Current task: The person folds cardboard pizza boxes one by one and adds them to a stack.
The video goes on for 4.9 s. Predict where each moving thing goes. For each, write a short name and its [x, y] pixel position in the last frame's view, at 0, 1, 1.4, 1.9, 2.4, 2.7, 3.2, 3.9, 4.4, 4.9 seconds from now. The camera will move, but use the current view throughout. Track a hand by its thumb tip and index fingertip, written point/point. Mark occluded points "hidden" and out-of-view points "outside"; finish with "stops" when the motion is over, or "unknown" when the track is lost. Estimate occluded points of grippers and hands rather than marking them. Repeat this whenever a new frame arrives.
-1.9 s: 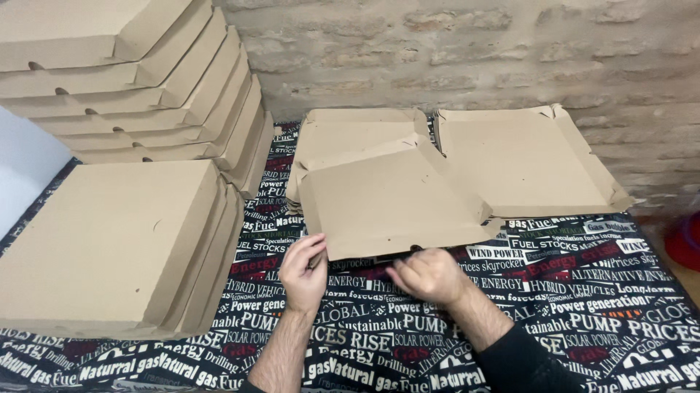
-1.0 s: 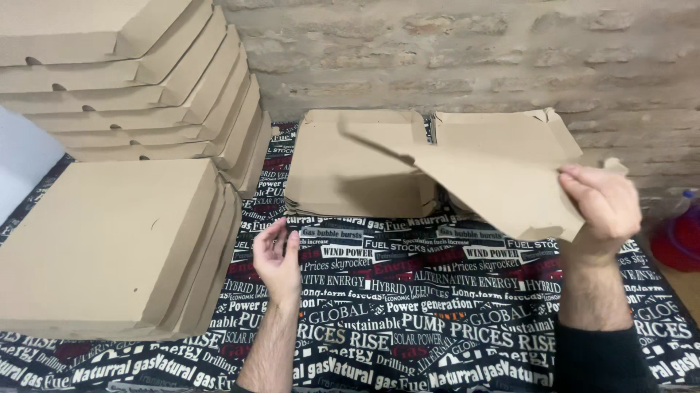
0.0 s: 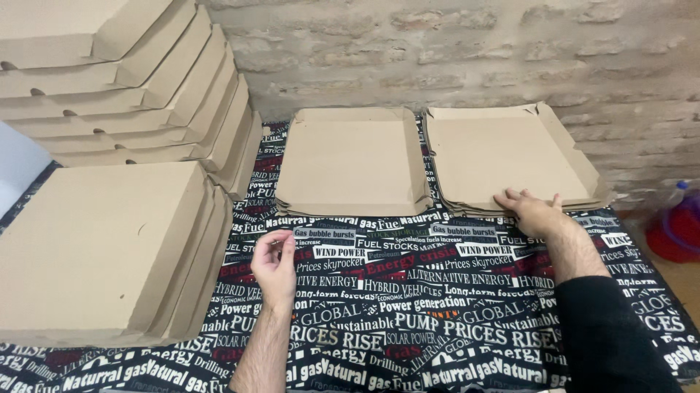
flattened cardboard pizza box lid: [507, 156] [478, 122] stops
cardboard pizza box lid: [93, 247] [93, 247] [74, 239] [222, 265] [351, 219] [353, 221] [345, 213] [432, 134] [527, 132] [519, 172]
cardboard pizza box base tray: hidden hidden hidden hidden hidden hidden hidden [353, 268] [352, 227] [350, 228]
left hand: [292, 235]/[287, 237] [191, 300]/[134, 287] [109, 303]/[94, 278] [288, 352]/[292, 343] [423, 321]/[425, 270] [292, 245]/[262, 233] [265, 239]/[246, 229] [310, 239]/[288, 203] [371, 303]/[382, 291] [352, 298]/[363, 295]
right hand: [524, 214]/[494, 195] [411, 266]/[404, 256] [413, 265]/[407, 256] [406, 270]/[402, 261] [430, 238]/[435, 213] [421, 247]/[433, 219] [426, 235]/[437, 212] [530, 215]/[543, 176] [525, 198]/[526, 186] [492, 220]/[494, 201]

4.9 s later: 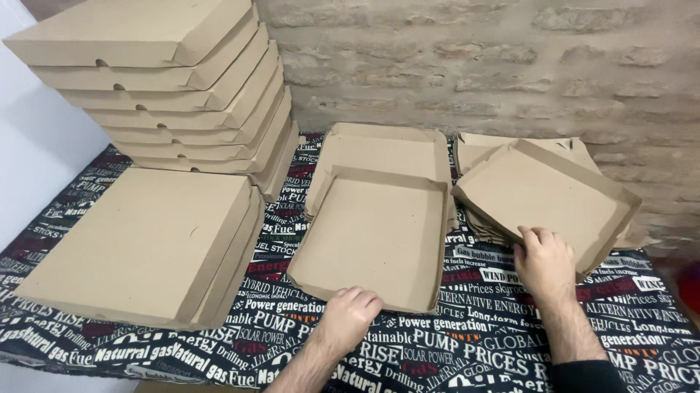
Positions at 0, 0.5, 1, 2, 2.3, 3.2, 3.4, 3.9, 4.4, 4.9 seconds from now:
cardboard pizza box base tray: [374, 240] [381, 235] [429, 205] [409, 210] [394, 213] [406, 208] [404, 213] [385, 214] [382, 247] [380, 275]
left hand: [369, 309]/[381, 307] [372, 286]/[372, 290] [387, 273]/[384, 267] [352, 254]/[343, 252] [326, 247]/[308, 236] [395, 287]/[390, 278] [387, 291]/[381, 286] [339, 255]/[330, 257] [291, 242]/[289, 252] [273, 242]/[281, 236]
right hand: [515, 247]/[519, 230] [448, 263]/[445, 255] [408, 259]/[399, 258] [407, 274]/[415, 277] [474, 237]/[486, 227] [402, 266]/[394, 267] [405, 265]/[400, 265] [402, 279]/[410, 280] [454, 237]/[481, 210] [471, 242]/[468, 225]

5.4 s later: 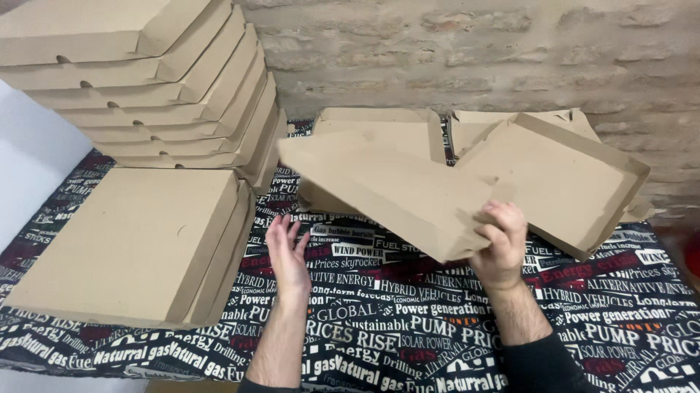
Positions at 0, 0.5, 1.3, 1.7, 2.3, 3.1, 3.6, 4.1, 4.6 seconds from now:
cardboard pizza box lid: [556, 181] [556, 181] [556, 181] [556, 181] [556, 181] [556, 181] [551, 183] [429, 195] [435, 199]
cardboard pizza box base tray: [399, 194] [417, 207] [381, 208] [378, 177] [350, 155] [353, 147] stops
left hand: [277, 227]/[280, 216] [382, 271]/[381, 255] [356, 256]/[358, 260] [347, 243]/[312, 216] [364, 252]/[360, 249] [364, 255]/[362, 257] [364, 257]/[363, 258] [371, 263]/[364, 237] [376, 267]/[379, 260]
right hand: [461, 227]/[478, 227] [413, 251]/[398, 254] [424, 245]/[419, 244] [424, 170]/[411, 162] [377, 200]/[368, 185] [384, 203]/[384, 189] [507, 193]/[504, 189] [414, 249]/[407, 243] [400, 265]/[387, 257]

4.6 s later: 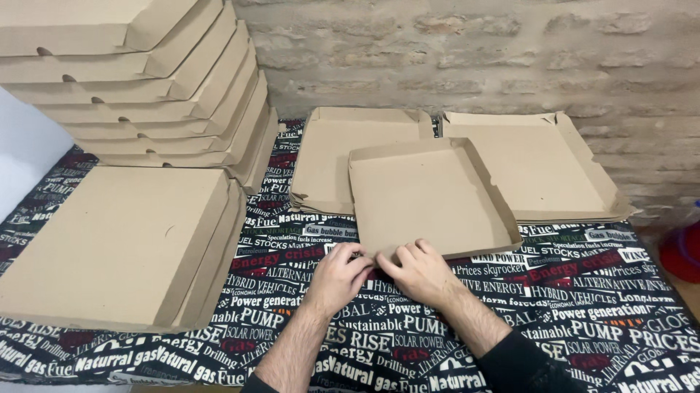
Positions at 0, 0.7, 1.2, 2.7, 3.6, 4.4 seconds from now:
cardboard pizza box lid: [430, 199] [420, 204] [399, 195] [409, 196] [413, 190] [430, 197]
left hand: [369, 267]/[372, 260] [355, 259]/[351, 263] [328, 243]/[312, 249] [343, 256]/[341, 255] [315, 240]/[269, 220] [368, 267]/[372, 258]
right hand: [392, 265]/[380, 257] [389, 285]/[384, 280] [455, 233]/[468, 218] [388, 280]/[395, 279] [466, 227]/[470, 227] [388, 264]/[381, 261]

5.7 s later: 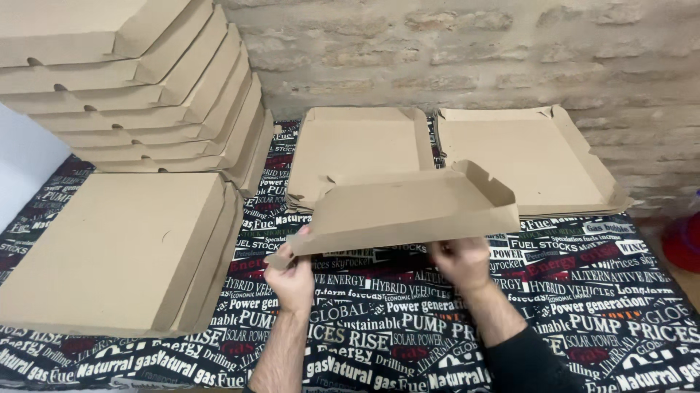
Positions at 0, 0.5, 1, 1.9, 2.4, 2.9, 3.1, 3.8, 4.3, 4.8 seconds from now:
cardboard pizza box lid: [399, 210] [385, 215] [430, 196] [416, 193] stops
left hand: [313, 246]/[311, 235] [309, 242]/[264, 219] [314, 239]/[279, 221] [437, 291]/[459, 269] [442, 231]/[442, 233] [451, 244]/[449, 248] [444, 246]/[445, 247] [466, 349]/[451, 347] [444, 360]/[429, 368] [364, 276]/[363, 263]
right hand: [418, 253]/[428, 256] [456, 231]/[484, 228] [420, 251]/[412, 253] [380, 274]/[350, 259] [375, 235]/[370, 233] [372, 231]/[367, 224] [384, 257]/[366, 250] [423, 299]/[418, 305] [467, 370]/[407, 361] [388, 269]/[383, 258]

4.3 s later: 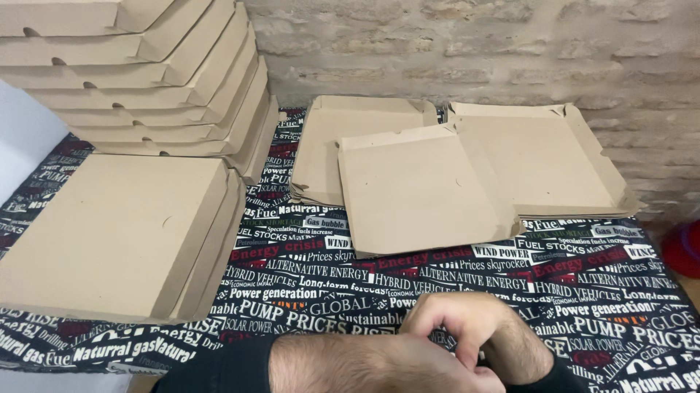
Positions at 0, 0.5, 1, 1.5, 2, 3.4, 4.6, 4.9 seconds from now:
cardboard pizza box lid: [422, 191] [424, 189] [422, 187] [412, 190] [391, 187] [386, 195] [379, 197] [379, 199]
left hand: [444, 359]/[428, 365] [365, 270]/[364, 257] [358, 267]/[356, 258] [340, 240]/[326, 239] [313, 228]/[297, 224] [334, 240]/[321, 209] [338, 243]/[321, 213] [342, 248]/[335, 220]
right hand: [471, 372]/[407, 359] [390, 264]/[386, 253] [387, 264]/[378, 252] [408, 257]/[409, 256] [465, 226]/[489, 197] [410, 266]/[409, 240] [406, 265]/[404, 255] [405, 266]/[400, 262]

